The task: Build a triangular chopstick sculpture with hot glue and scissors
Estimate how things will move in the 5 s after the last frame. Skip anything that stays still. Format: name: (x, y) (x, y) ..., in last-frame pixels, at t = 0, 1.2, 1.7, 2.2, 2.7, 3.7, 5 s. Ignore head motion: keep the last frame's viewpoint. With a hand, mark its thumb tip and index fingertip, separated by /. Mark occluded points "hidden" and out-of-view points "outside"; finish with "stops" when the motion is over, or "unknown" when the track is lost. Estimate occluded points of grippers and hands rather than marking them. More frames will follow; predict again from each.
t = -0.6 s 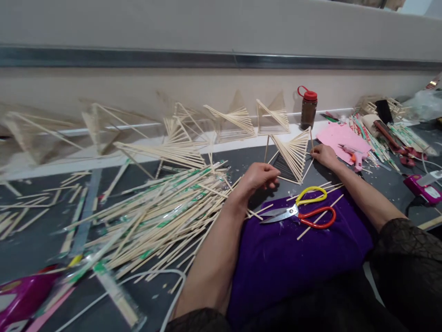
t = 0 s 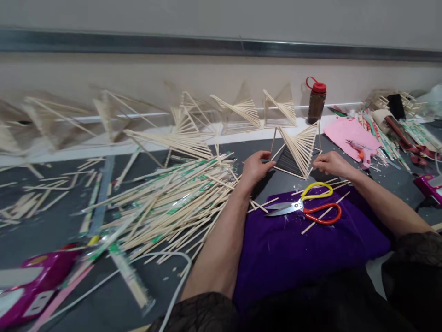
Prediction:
left hand: (274, 163)/(271, 156) (250, 162)/(242, 162) (249, 183)/(239, 179) (258, 182)/(249, 178) (263, 185)/(259, 182) (263, 188)/(257, 181) (261, 189)/(257, 185)
right hand: (314, 165)/(314, 169) (329, 176)/(333, 181) (268, 202)/(273, 209) (221, 151)/(216, 151) (222, 153)/(224, 154) (215, 179)/(223, 177) (239, 140)/(244, 141)

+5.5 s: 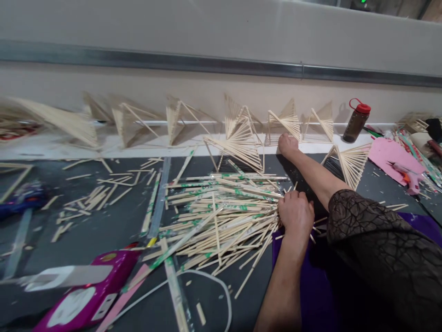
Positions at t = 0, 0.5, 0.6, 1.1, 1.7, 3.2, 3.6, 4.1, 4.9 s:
twisted triangular chopstick sculpture: (347, 163) (347, 163) (347, 163) (347, 163) (347, 163) (347, 163) (347, 163) (345, 165) (327, 157)
left hand: (309, 203)/(304, 198) (309, 202)/(304, 199) (310, 202)/(305, 198) (311, 202)/(305, 198) (311, 201)/(304, 197) (306, 195)/(298, 194) (307, 184)/(298, 180) (296, 180)/(286, 178) (293, 189)/(287, 187)
right hand: (284, 141)/(283, 139) (284, 147)/(283, 144) (285, 144)/(284, 143) (285, 153)/(282, 153) (284, 159)/(283, 160) (424, 185)/(412, 178) (374, 177)/(368, 174) (361, 168)/(356, 166) (343, 149)/(341, 156)

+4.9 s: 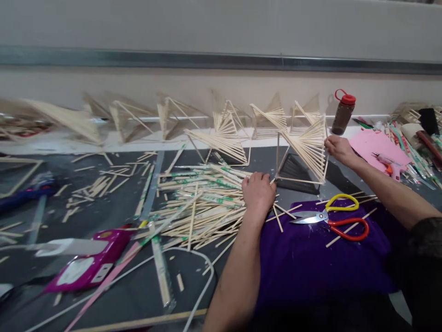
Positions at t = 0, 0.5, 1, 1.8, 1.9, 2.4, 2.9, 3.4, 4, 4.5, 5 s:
twisted triangular chopstick sculpture: (305, 150) (274, 139) (271, 142) (270, 140) (270, 141) stops
left hand: (274, 181)/(270, 180) (275, 183)/(270, 178) (275, 184)/(271, 179) (275, 184)/(271, 179) (274, 184)/(271, 179) (275, 183)/(271, 179) (283, 182)/(279, 180) (303, 192)/(301, 187) (304, 199)/(302, 193) (308, 202)/(303, 197) (308, 202)/(303, 198)
right hand: (325, 142)/(324, 150) (296, 136)/(295, 142) (289, 137)/(288, 141) (289, 136)/(288, 138) (291, 137)/(290, 137) (305, 185)/(301, 180) (307, 215)/(306, 209) (315, 207)/(313, 203) (343, 207)/(337, 201) (349, 215)/(342, 211) (321, 196)/(313, 195)

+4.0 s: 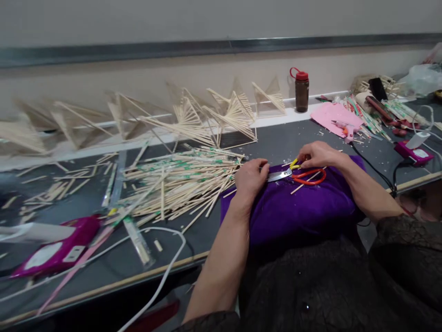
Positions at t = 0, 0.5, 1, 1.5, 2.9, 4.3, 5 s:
right hand: (303, 165)/(299, 162) (308, 170)/(304, 170) (286, 162)/(279, 164) (318, 146)/(317, 144) (350, 145)/(347, 146) (337, 145)/(339, 146) (336, 145)/(337, 145)

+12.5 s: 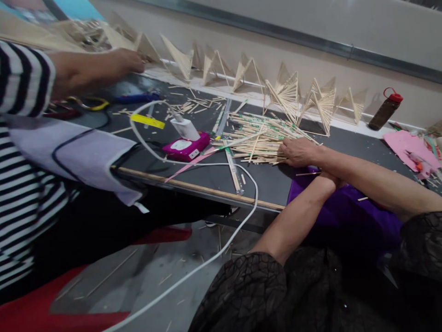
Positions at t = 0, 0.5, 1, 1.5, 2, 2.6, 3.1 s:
bunch of wooden chopsticks: (269, 143) (269, 143) (274, 126) (309, 102) (344, 157) (355, 161) (356, 163)
right hand: (286, 159)/(283, 152) (289, 158)/(285, 154) (298, 136)/(294, 131) (336, 124)/(332, 116) (369, 168)/(364, 162) (371, 168)/(368, 169) (373, 173)/(370, 173)

